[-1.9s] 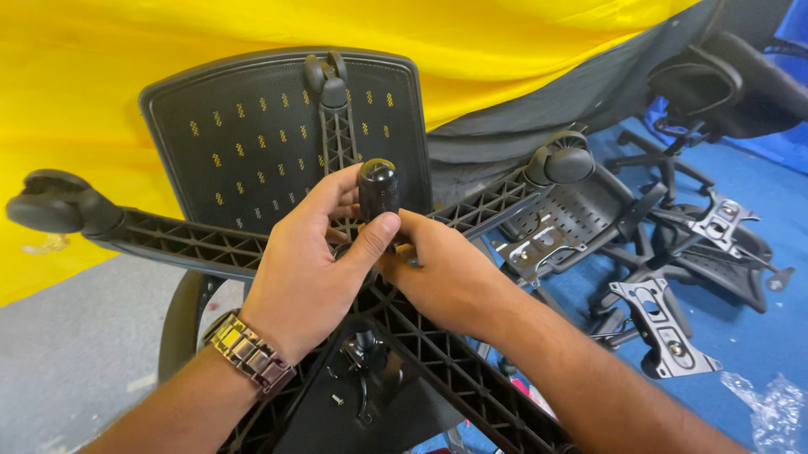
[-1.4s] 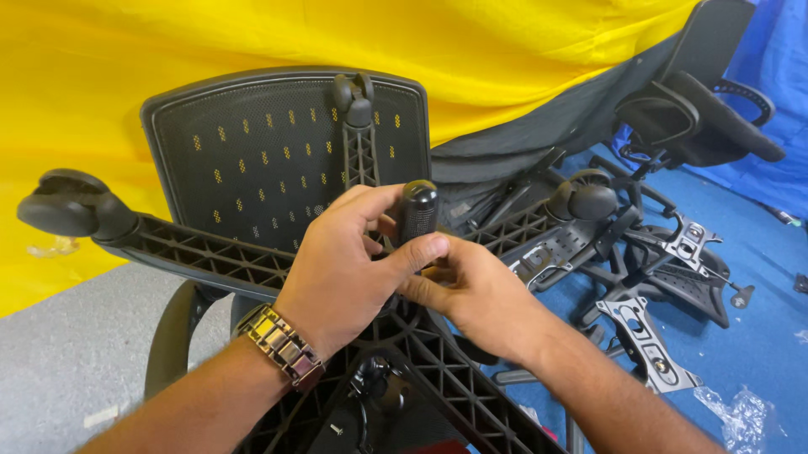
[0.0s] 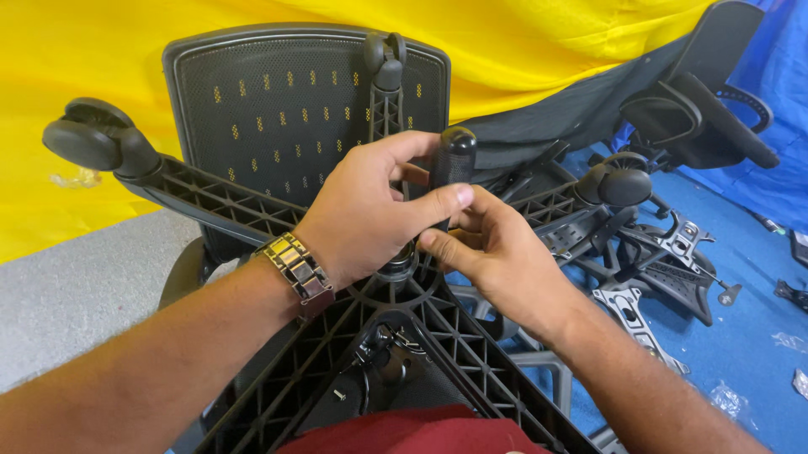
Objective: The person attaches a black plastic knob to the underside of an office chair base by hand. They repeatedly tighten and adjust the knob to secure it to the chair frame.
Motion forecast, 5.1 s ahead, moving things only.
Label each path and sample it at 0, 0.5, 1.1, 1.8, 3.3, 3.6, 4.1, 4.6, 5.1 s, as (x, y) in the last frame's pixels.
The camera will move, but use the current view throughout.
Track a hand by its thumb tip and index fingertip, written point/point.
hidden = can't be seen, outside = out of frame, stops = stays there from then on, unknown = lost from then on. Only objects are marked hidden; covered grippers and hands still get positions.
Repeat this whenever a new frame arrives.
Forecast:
black plastic knob handle: (448, 177) (450, 180) (451, 175) (466, 185) (439, 181) (438, 179) (458, 195) (449, 195) (437, 184)
left hand: (461, 200)/(462, 157) (470, 210)/(462, 168) (461, 202)/(457, 163) (486, 216)/(467, 169) (472, 202)/(462, 155) (472, 195)/(459, 152) (503, 216)/(485, 164) (490, 209)/(477, 168) (483, 191)/(470, 143)
right hand: (427, 239)/(421, 209) (428, 248)/(432, 213) (429, 240)/(418, 222) (425, 240)/(431, 212) (424, 251)/(427, 224) (425, 245)/(420, 223) (436, 250)/(428, 217) (430, 251)/(426, 226) (422, 251)/(422, 227)

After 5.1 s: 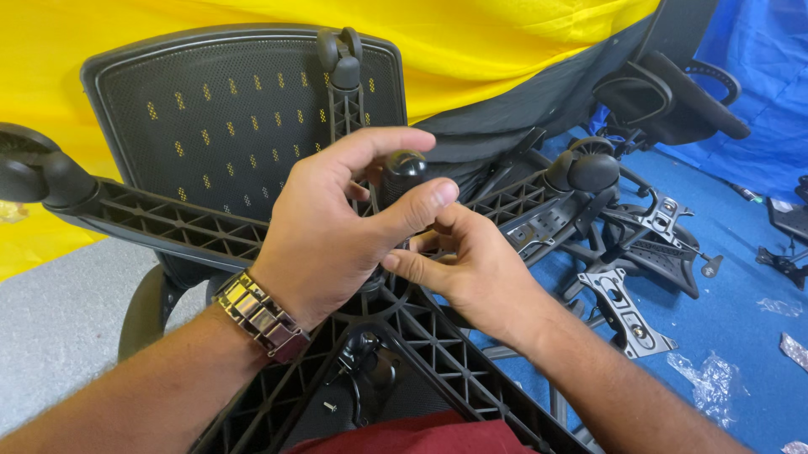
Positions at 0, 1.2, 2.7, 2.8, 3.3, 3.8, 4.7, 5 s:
black plastic knob handle: (400, 192) (411, 202) (408, 190) (416, 183) (421, 194) (412, 203) (418, 189) (405, 181)
left hand: (444, 199)/(432, 149) (456, 210)/(433, 164) (431, 203)/(418, 123) (430, 201)/(418, 131) (404, 181)/(417, 150) (470, 203)/(454, 160) (419, 165)/(427, 153) (443, 186)/(428, 149)
right hand: (389, 261)/(389, 236) (395, 261)/(395, 216) (411, 256)/(390, 238) (412, 253)/(401, 237) (418, 248)/(423, 238) (398, 273)/(391, 244) (428, 225)/(421, 240) (411, 243)/(415, 220)

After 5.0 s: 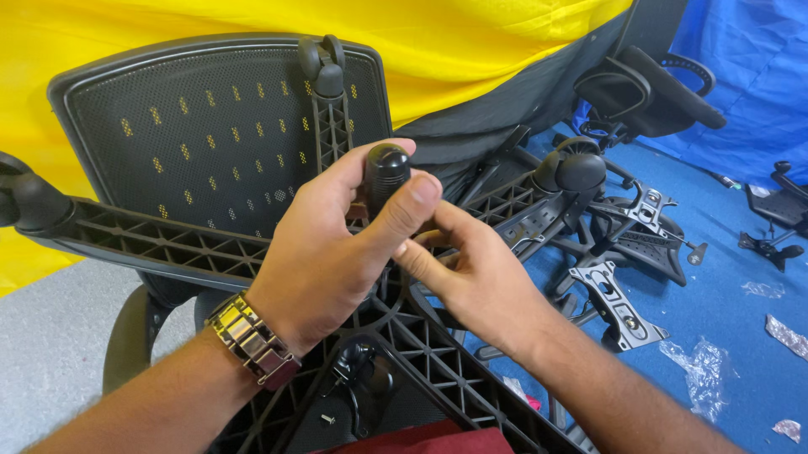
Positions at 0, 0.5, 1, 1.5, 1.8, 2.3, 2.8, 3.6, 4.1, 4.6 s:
black plastic knob handle: (386, 189) (363, 208) (404, 195) (380, 211) (370, 207) (386, 192) (389, 192) (343, 200) (377, 196) (402, 187)
left hand: (422, 194)/(408, 156) (437, 211)/(372, 126) (415, 197)/(397, 174) (458, 233)/(427, 164) (440, 224)/(383, 131) (404, 195)/(383, 173) (437, 198)/(425, 170) (407, 196)/(370, 139) (426, 205)/(385, 173) (410, 200)/(414, 135)
right hand: (396, 250)/(399, 227) (376, 284)/(365, 266) (416, 237)/(418, 242) (374, 277)/(374, 224) (369, 287)/(361, 244) (407, 251)/(407, 237) (390, 264)/(394, 233) (378, 277)/(375, 239) (382, 267)/(393, 239) (391, 259)/(390, 228)

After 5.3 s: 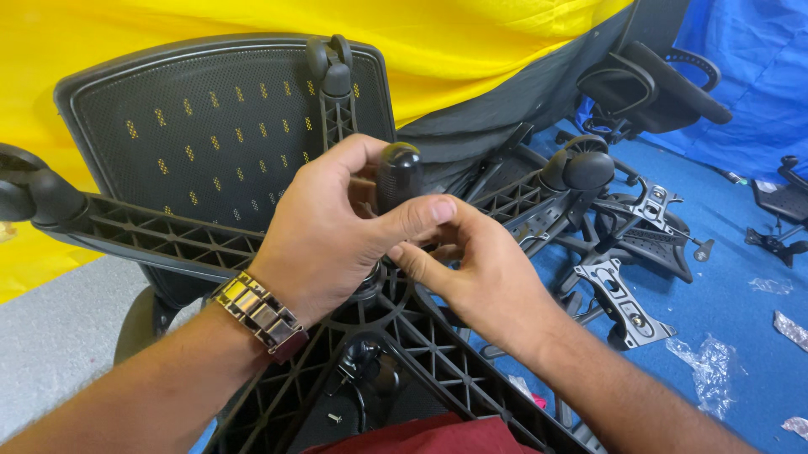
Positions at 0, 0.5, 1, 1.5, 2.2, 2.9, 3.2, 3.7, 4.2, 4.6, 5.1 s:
left hand: (440, 210)/(419, 176) (457, 213)/(439, 176) (435, 204)/(405, 179) (436, 212)/(423, 171) (430, 206)/(421, 168) (439, 208)/(423, 157) (423, 199)/(414, 147) (434, 209)/(429, 174) (431, 206)/(421, 173) (436, 210)/(434, 184) (430, 205)/(425, 192)
right hand: (396, 253)/(401, 226) (395, 268)/(388, 239) (387, 270)/(400, 248) (392, 263)/(408, 236) (388, 265)/(406, 237) (389, 256)/(384, 223) (385, 259)/(381, 223) (386, 264)/(387, 230) (383, 272)/(390, 239) (386, 261)/(377, 237) (388, 260)/(385, 224)

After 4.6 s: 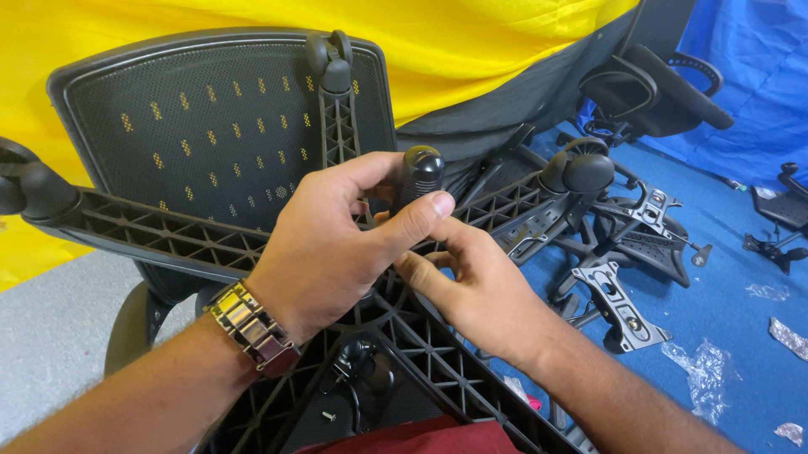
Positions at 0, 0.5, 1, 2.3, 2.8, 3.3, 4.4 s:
right hand: (389, 260)/(381, 236) (392, 260)/(389, 223) (382, 261)/(388, 216) (397, 268)/(386, 241) (391, 268)/(387, 227) (400, 269)/(401, 251) (387, 273)/(396, 223)

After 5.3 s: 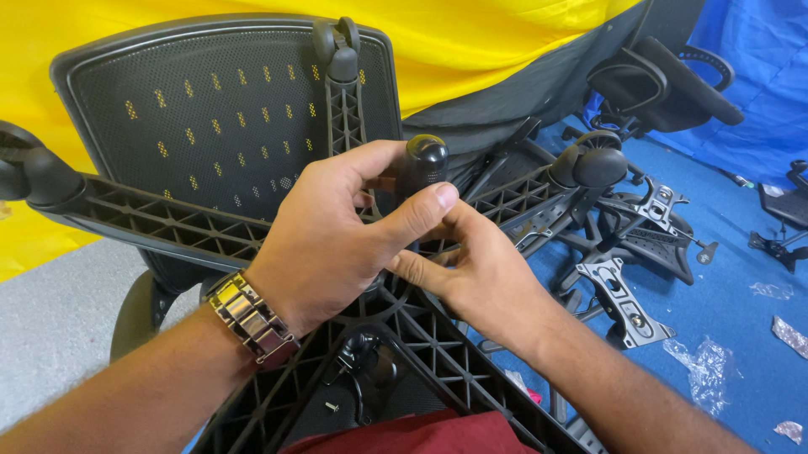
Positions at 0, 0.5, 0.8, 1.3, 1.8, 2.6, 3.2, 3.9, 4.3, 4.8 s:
left hand: (446, 199)/(448, 176) (442, 197)/(437, 171) (444, 199)/(441, 181) (445, 199)/(445, 175) (444, 202)/(444, 178) (444, 210)/(436, 157) (436, 194)/(415, 136) (455, 219)/(446, 169) (448, 218)/(440, 163) (429, 189)/(430, 140)
right hand: (394, 260)/(407, 221) (393, 259)/(389, 226) (393, 259)/(391, 228) (397, 254)/(397, 214) (398, 267)/(410, 242) (402, 262)/(416, 226) (403, 246)/(398, 221) (393, 264)/(403, 222) (392, 266)/(403, 227) (395, 261)/(394, 238)

